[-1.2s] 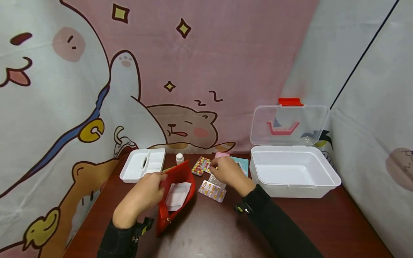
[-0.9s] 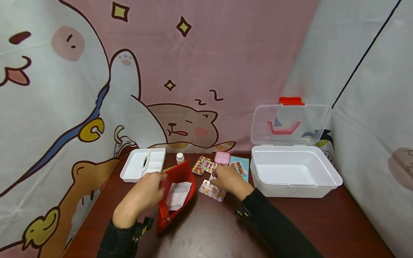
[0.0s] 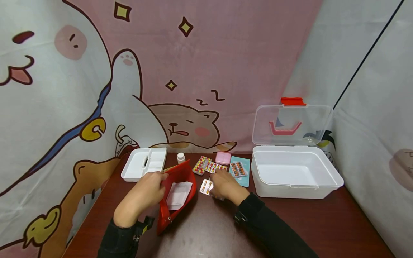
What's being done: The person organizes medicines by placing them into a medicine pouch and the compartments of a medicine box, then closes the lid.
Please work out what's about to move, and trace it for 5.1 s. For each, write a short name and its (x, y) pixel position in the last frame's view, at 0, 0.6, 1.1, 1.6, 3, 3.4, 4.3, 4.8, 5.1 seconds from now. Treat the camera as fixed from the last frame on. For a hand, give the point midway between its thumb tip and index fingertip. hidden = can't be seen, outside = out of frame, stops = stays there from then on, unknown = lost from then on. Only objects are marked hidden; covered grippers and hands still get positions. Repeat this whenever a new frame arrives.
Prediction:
orange pill blister pack: (209, 188) (214, 190) (205, 177) (194, 181) (184, 188) (182, 189) (178, 186) stops
right hand: (214, 190) (214, 185) (205, 171) (196, 172) (186, 179) (186, 182) (200, 174) (218, 170) (220, 171)

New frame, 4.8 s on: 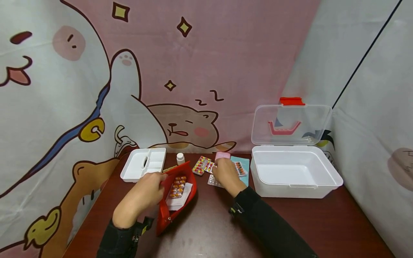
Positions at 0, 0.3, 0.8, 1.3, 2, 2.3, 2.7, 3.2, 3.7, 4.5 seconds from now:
red and yellow capsule blister pack: (211, 168) (212, 167) (211, 168) (211, 168) (211, 168) (211, 168) (210, 169) (211, 169) (208, 169) (187, 184)
right hand: (217, 170) (219, 171) (218, 173) (218, 173) (219, 174) (218, 174) (217, 173) (216, 171) (210, 165) (191, 176)

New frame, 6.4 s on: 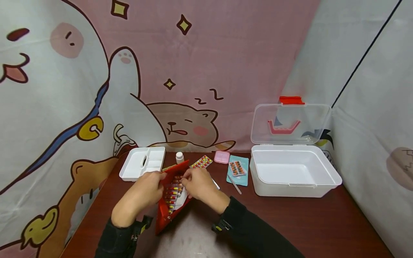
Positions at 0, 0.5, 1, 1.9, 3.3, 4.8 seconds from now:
small red capsule blister pack: (237, 168) (237, 168) (237, 168) hidden (213, 156) (183, 181)
right hand: (183, 181) (203, 173) (226, 164) (235, 169) (216, 154) (183, 177)

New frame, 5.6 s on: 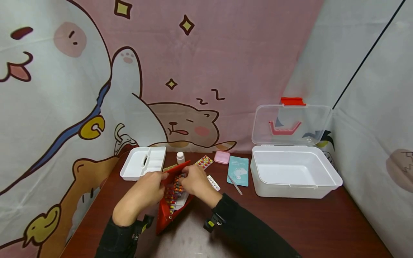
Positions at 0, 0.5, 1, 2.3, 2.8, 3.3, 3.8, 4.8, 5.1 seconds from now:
silver blister pack of white tablets: (214, 183) (214, 183) hidden (207, 183) (207, 181) (210, 183) (209, 177) (186, 184) (180, 191)
right hand: (182, 177) (182, 178) (186, 176) (211, 183) (211, 183) (214, 182) (211, 173) (187, 177) (181, 184)

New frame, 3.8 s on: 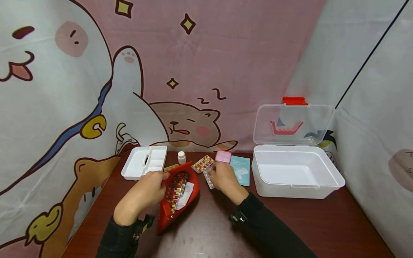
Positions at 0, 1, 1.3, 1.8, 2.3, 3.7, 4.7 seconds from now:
silver blister pack of white tablets: (210, 177) (187, 184) (181, 191) (175, 198) (173, 203) (172, 199) (172, 199)
right hand: (212, 173) (188, 177) (182, 184) (176, 190) (175, 192) (213, 171) (239, 185)

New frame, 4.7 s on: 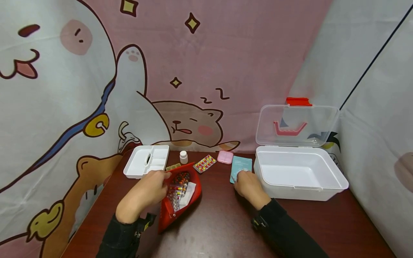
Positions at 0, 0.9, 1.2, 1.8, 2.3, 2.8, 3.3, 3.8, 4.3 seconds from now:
thin metal tweezers: hidden (221, 176) (211, 176) (185, 186) (178, 191) (175, 195) (174, 200) stops
right hand: (241, 186) (223, 177) (211, 180) (190, 187) (181, 190) (178, 189) (180, 185) (208, 171) (237, 169)

